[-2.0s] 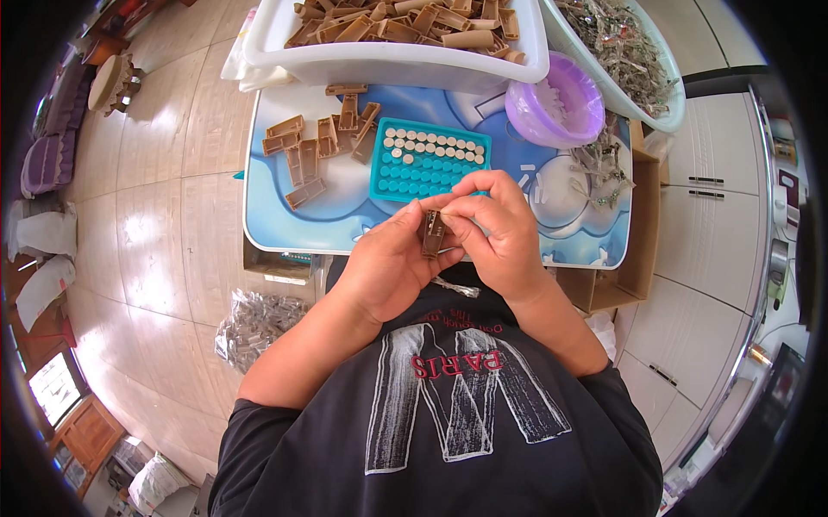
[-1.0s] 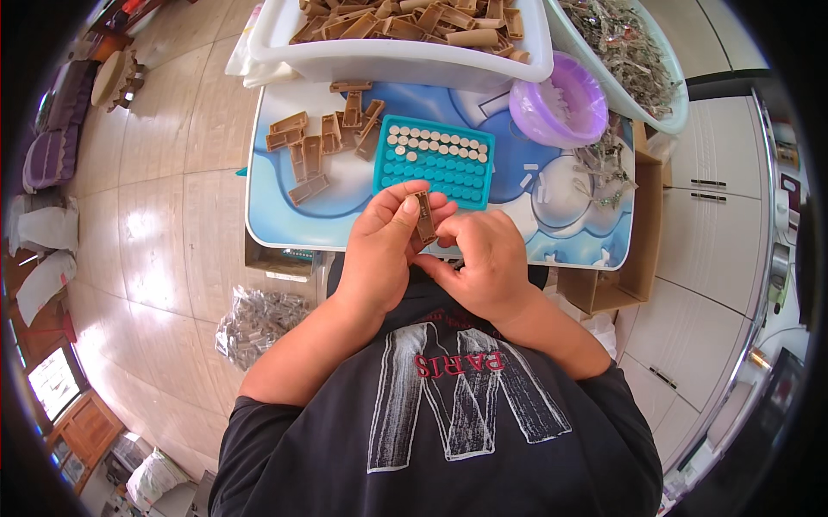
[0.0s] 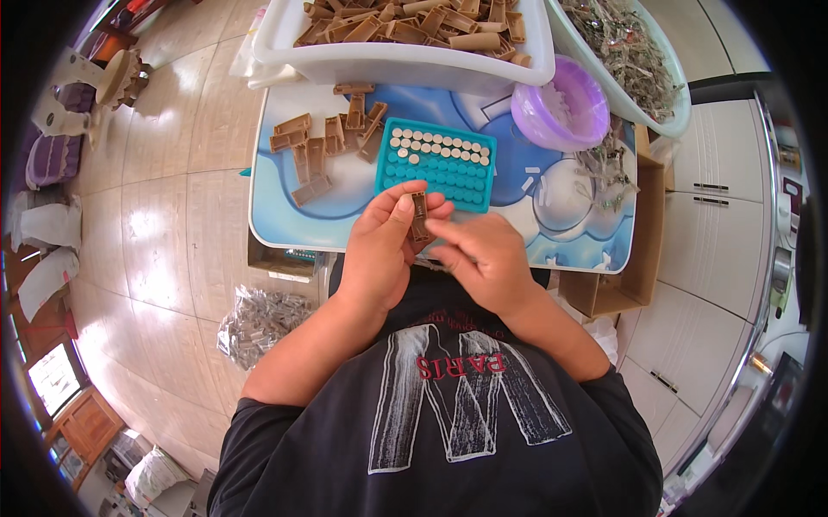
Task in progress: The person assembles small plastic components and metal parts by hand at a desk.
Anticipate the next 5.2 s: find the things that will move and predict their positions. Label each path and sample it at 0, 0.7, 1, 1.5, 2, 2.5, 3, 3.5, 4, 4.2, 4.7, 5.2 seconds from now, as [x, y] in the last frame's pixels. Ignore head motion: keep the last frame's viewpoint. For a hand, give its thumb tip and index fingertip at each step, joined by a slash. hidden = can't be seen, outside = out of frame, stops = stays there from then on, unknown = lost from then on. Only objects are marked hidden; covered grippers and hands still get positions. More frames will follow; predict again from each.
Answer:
brown plastic housing with wire: [419, 218] [426, 215] [433, 219] [429, 215] [429, 217] [427, 214] [423, 224] [386, 229] [385, 224] [394, 221] [434, 225] [445, 230]
brown plastic cover shell: [371, 143] [371, 143] [371, 143] [371, 143] [371, 143] [371, 143] [371, 143] [371, 143] [370, 140] [410, 169] [445, 228] [454, 229]
button cell battery: [484, 160] [468, 178] [435, 203] hidden hidden hidden hidden hidden hidden hidden hidden hidden
button cell battery: [485, 151] [485, 151] [485, 151] [487, 151] [429, 199] hidden hidden hidden hidden hidden hidden hidden
button cell battery: [475, 158] [475, 158] [475, 158] [475, 158] [475, 158] [473, 163] [424, 206] hidden hidden hidden hidden hidden
left hand: [404, 194]/[422, 185] [414, 193]/[432, 191] [421, 198]/[438, 193] [420, 193]/[436, 189] [416, 197]/[432, 190] [414, 193]/[433, 190] [415, 202]/[432, 199] [380, 207]/[397, 203] [373, 201]/[393, 190] [386, 198]/[403, 187] [430, 197]/[448, 190] [426, 196]/[463, 196]
right hand: [437, 253]/[436, 231] [475, 184]/[484, 177] [443, 213]/[451, 205] [491, 158]/[496, 151] [443, 213]/[440, 200] [478, 172]/[481, 161] [435, 215]/[442, 207] [405, 173]/[401, 165] [390, 144]/[385, 134] [432, 176]/[424, 159] [451, 259]/[455, 208] [462, 253]/[465, 193]

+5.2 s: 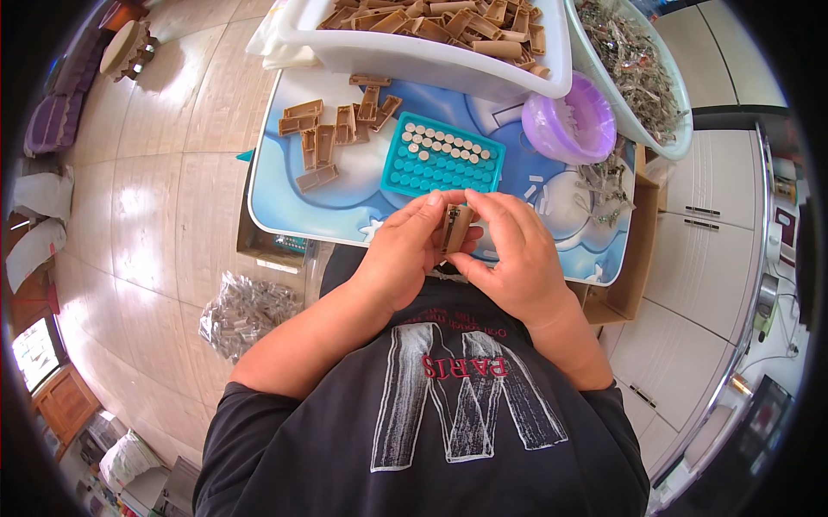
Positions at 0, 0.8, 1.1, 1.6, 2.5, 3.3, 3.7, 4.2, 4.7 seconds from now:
brown plastic housing with wire: [449, 229] [462, 227] [478, 238] [483, 237] [460, 237] [466, 243] stops
brown plastic cover shell: [459, 229] [471, 223] [480, 233] [485, 233] [460, 238] [466, 243] stops
small white plastic tab: [529, 191] [529, 191] [529, 191] [529, 191] hidden [492, 228] [486, 236] [490, 241] [492, 243]
left hand: [434, 194]/[469, 197] [468, 240]/[474, 201] [466, 254]/[469, 223] [472, 242]/[470, 227] [458, 211]/[475, 212] [464, 218]/[481, 225] [464, 218]/[479, 221] [468, 223]/[483, 226] [470, 222]/[485, 224]
right hand: [463, 253]/[475, 194] [463, 255]/[470, 205] [484, 250]/[486, 219] [500, 240]/[500, 221] [508, 249]/[534, 209] [504, 244]/[504, 227] [496, 248]/[503, 240] stops

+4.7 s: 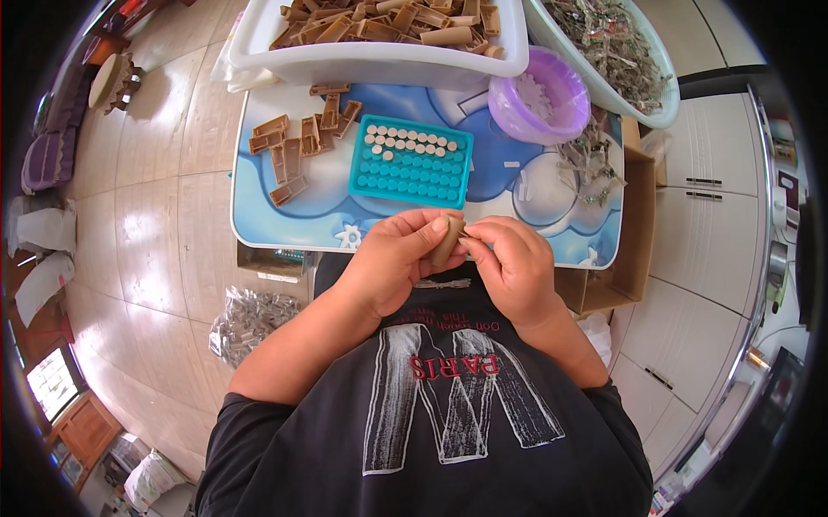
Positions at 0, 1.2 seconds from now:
brown plastic housing with wire: [446, 242] [465, 240]
brown plastic cover shell: [448, 242] [465, 237]
left hand: [441, 217]/[459, 217] [450, 255]/[446, 228]

